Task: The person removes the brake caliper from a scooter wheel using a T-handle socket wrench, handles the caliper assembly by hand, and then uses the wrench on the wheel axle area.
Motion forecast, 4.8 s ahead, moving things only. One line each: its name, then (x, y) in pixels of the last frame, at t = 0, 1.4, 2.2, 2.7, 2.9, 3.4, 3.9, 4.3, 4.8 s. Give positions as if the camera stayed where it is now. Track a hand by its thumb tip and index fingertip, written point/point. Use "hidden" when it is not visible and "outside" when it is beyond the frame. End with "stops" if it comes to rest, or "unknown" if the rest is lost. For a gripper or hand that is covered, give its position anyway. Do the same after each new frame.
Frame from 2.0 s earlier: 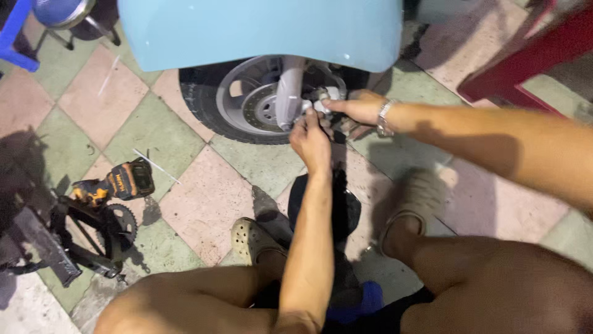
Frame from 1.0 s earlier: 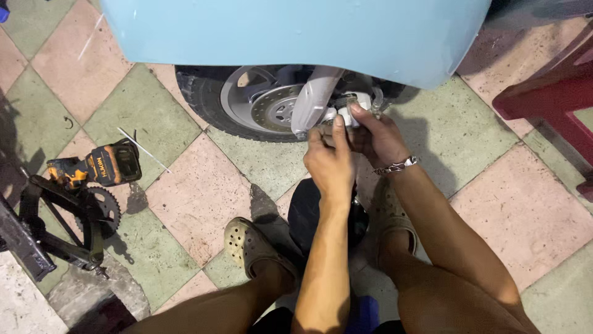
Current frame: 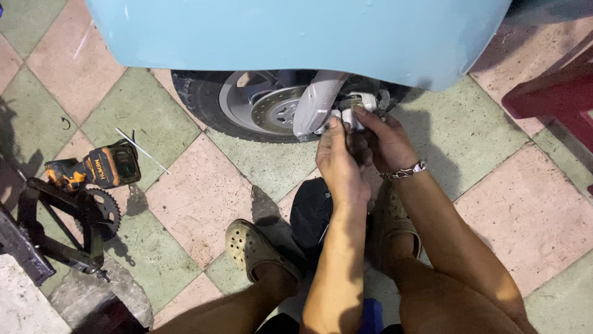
caliper mounting bolt: hidden (313, 155) (315, 156) (400, 112) (410, 102) (402, 115) (341, 158) (341, 138) (340, 132)
left hand: (327, 127)/(349, 133) (309, 163)/(325, 170) (310, 161)/(327, 167) (391, 134)/(385, 118) (407, 115)/(401, 98) (392, 128)/(387, 110) (348, 163)/(341, 156) (346, 146)/(340, 146) (347, 140)/(341, 147)
right hand: (359, 109)/(357, 121) (368, 113)/(384, 107) (348, 118)/(376, 110) (349, 117)/(356, 128) (353, 114)/(355, 120) (358, 124)/(352, 123) (359, 112)/(346, 116) (361, 115)/(347, 117) (358, 116)/(347, 117)

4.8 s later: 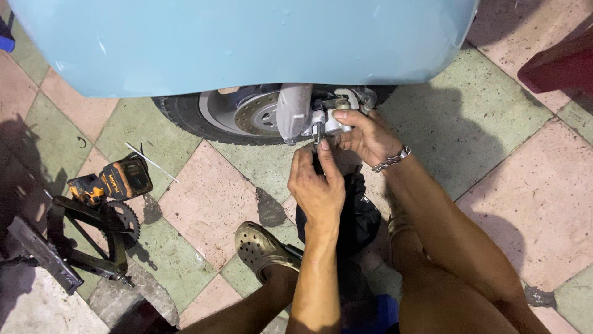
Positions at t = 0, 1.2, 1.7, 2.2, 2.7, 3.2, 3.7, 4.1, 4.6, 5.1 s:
caliper mounting bolt: hidden hidden hidden hidden hidden (332, 182) (330, 167) (326, 166) (319, 158) (317, 145)
left hand: (323, 143)/(319, 149) (326, 125)/(326, 131) (325, 126)/(320, 132) (318, 124)/(336, 132) (331, 181)/(322, 177) (335, 190)/(326, 184) (332, 178)/(326, 172) (330, 172)/(327, 163) (322, 165)/(318, 153) (324, 157)/(317, 148)

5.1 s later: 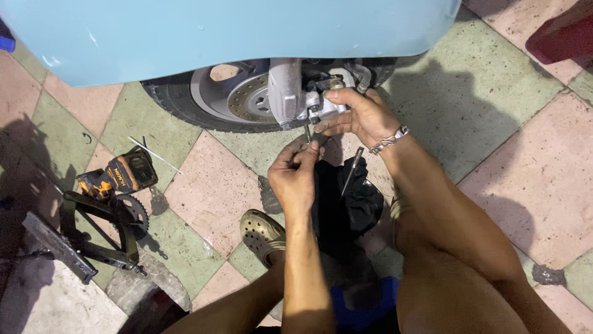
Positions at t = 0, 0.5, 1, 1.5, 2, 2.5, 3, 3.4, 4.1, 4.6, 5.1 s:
silver brake caliper: (335, 93) (337, 97) (337, 101) (344, 108) (340, 106) (338, 104) (344, 102) (337, 94) stops
caliper mounting bolt: (308, 133) (314, 130) (320, 133) (320, 135) (319, 131) (318, 129) (322, 128) (314, 124) (308, 126) stops
T-handle socket wrench: (345, 189) (345, 189) (345, 189) (345, 189) (345, 189) (345, 189) (345, 189) (345, 189) (318, 185) (301, 184) (315, 193)
black cloth: (347, 199) (347, 199) (347, 199) (347, 199) (347, 199) (347, 199) (347, 199) (347, 199) (343, 197) (337, 191) (348, 192)
left hand: (315, 145)/(308, 136) (315, 135)/(307, 133) (318, 124)/(307, 134) (318, 126)/(318, 144) (303, 122)/(318, 128) (313, 122)/(310, 132) (318, 126)/(313, 135) (316, 126)/(307, 136) (321, 180)/(314, 167) (302, 180)/(304, 171) (319, 185)/(318, 177)
right hand: (330, 92)/(324, 97) (334, 92)/(330, 94) (333, 95)/(339, 96) (333, 103)/(331, 110) (336, 103)/(335, 107) (331, 101)/(331, 104) (335, 98)/(338, 100) (362, 97)/(368, 87) (346, 196)/(337, 175) (339, 193)/(337, 187) (355, 195)/(356, 173)

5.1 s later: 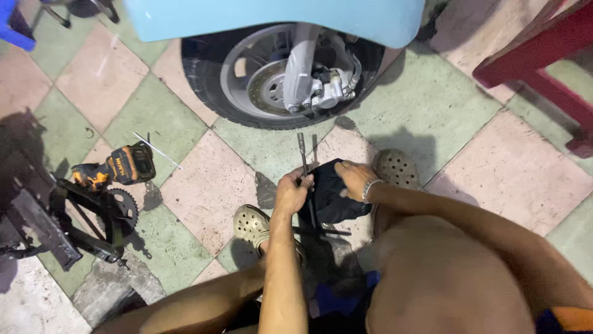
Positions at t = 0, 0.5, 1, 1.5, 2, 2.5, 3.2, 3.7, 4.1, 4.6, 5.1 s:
T-handle socket wrench: (308, 184) (341, 207) (322, 187) (319, 182) (320, 181) (317, 173) (316, 172) (320, 178) stops
left hand: (312, 176)/(310, 171) (334, 154)/(340, 158) (327, 147)/(332, 150) (322, 144)/(326, 148) (322, 145)/(328, 146) (320, 154)/(328, 153) (332, 156)/(326, 160) (329, 153)/(329, 158) (329, 150)/(327, 158) stops
right hand: (342, 191)/(342, 173) (428, 251)/(394, 208) (326, 269)/(334, 241) (333, 263)/(336, 230) (335, 258)/(343, 227) (346, 237)/(323, 257) (327, 248)/(336, 240) (324, 256)/(345, 227) (359, 235)/(323, 211) (350, 230)/(329, 240) (319, 233)/(328, 236)

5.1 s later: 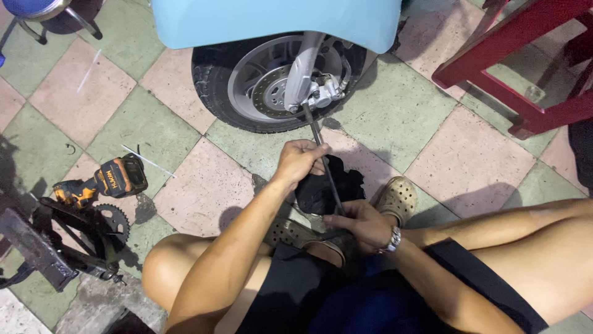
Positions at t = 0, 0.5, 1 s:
left hand: (326, 147)/(323, 154) (339, 192)/(331, 187) (395, 208)/(390, 222)
right hand: (326, 221)/(332, 224) (338, 211)/(334, 218) (346, 203)/(341, 218)

